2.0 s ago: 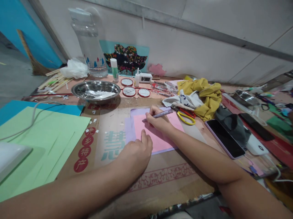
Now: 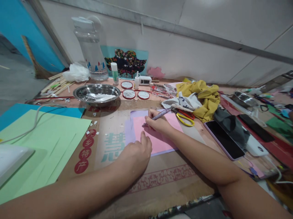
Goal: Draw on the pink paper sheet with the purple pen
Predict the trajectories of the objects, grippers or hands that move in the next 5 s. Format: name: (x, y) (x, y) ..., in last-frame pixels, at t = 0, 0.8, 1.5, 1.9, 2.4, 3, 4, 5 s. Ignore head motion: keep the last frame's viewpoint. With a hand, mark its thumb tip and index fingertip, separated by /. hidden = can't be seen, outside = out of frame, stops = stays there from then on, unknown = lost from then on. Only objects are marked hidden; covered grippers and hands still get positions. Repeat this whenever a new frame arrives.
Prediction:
purple pen: (157, 117) (176, 106) (152, 132) (151, 130) (156, 128) (157, 130) (155, 115) (157, 117)
small gray eraser: hidden (154, 109) (143, 127) hidden hidden hidden hidden hidden
right hand: (144, 118)/(150, 121) (160, 99)/(158, 100) (146, 127)/(143, 126) (145, 124)/(141, 125) (145, 125)/(142, 125) (146, 125)/(144, 126) (149, 108)/(140, 110) (144, 115)/(150, 119)

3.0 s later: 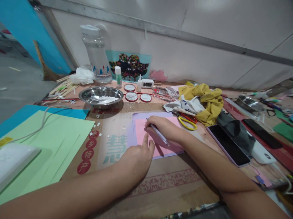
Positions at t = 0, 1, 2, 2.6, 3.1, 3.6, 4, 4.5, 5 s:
purple pen: (158, 133) (157, 118) (159, 120) (159, 120) (158, 120) (159, 120) (159, 120) (159, 120) (209, 99)
right hand: (147, 128)/(146, 128) (151, 111)/(142, 112) (145, 118)/(151, 121) (145, 118)/(151, 121) (145, 117)/(151, 122) (145, 118)/(151, 121) (145, 119)/(151, 122) (146, 122)/(152, 124) (188, 87)/(184, 97)

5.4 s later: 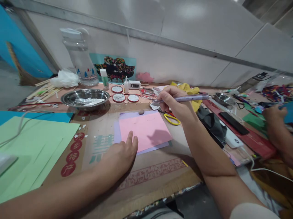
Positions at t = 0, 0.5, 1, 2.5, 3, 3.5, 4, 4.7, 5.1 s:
purple pen: (182, 99) (152, 112) (158, 108) (150, 116) (140, 133) (142, 133) (142, 133) (137, 132) (151, 111)
small gray eraser: (141, 112) (141, 112) (147, 106) (139, 115) hidden hidden hidden hidden hidden
right hand: (162, 92)/(160, 100) (145, 108)/(143, 105) (150, 108)/(150, 106) (143, 116)/(139, 113) (134, 129)/(131, 130) (133, 128)/(131, 129) (132, 128)/(129, 129) (130, 125)/(127, 127) (143, 105)/(144, 106)

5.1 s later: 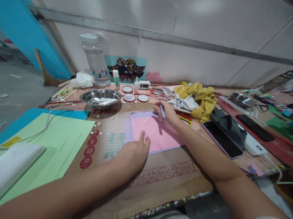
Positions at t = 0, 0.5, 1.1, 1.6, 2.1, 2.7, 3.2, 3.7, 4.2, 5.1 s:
purple pen: (162, 111) (160, 114) (155, 117) (160, 113) (158, 115) (163, 122) stops
left hand: (140, 149)/(146, 140) (139, 151)/(148, 139) (141, 150)/(148, 139) (148, 132)/(143, 135) (149, 130)/(145, 136) (155, 140)/(154, 141) stops
right hand: (154, 106)/(154, 106) (154, 105)/(148, 111) (142, 116)/(149, 118) (149, 110)/(156, 115) (165, 96)/(157, 110) (170, 98)/(176, 109) (170, 98)/(174, 109) stops

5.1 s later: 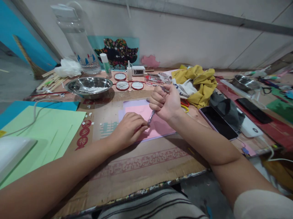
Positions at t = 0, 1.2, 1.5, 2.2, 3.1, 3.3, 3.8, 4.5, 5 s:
purple pen: (155, 109) (148, 105) (148, 105) (147, 105) (147, 104) (147, 105) (148, 104) (151, 100) (166, 92)
left hand: (147, 127)/(148, 128) (146, 137)/(144, 128) stops
right hand: (162, 80)/(167, 95) (134, 104)/(141, 107) (135, 104)/(141, 107) (134, 105)/(141, 108) (134, 105)/(141, 108) (134, 104)/(141, 107) (134, 107)/(142, 108) (137, 99)/(144, 102) (153, 87)/(151, 88)

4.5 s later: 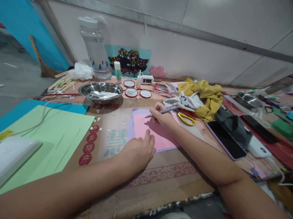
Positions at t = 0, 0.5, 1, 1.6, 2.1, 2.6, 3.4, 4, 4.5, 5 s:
purple pen: (162, 111) (177, 104) (160, 116) (151, 129) (157, 124) (157, 124) (169, 108) (161, 115) (158, 115) (157, 115)
left hand: (153, 148)/(151, 140) (153, 148)/(152, 137) (153, 148)/(151, 140) (152, 149)/(149, 147) (152, 148)/(150, 144) (153, 148)/(151, 141) (153, 148)/(151, 139) stops
right hand: (149, 109)/(155, 112) (164, 98)/(161, 99) (155, 111)/(153, 109) (144, 122)/(140, 123) (146, 122)/(142, 122) (145, 121)/(142, 121) (154, 104)/(147, 107) (149, 110)/(149, 111) (145, 113)/(151, 116) (143, 113)/(150, 117)

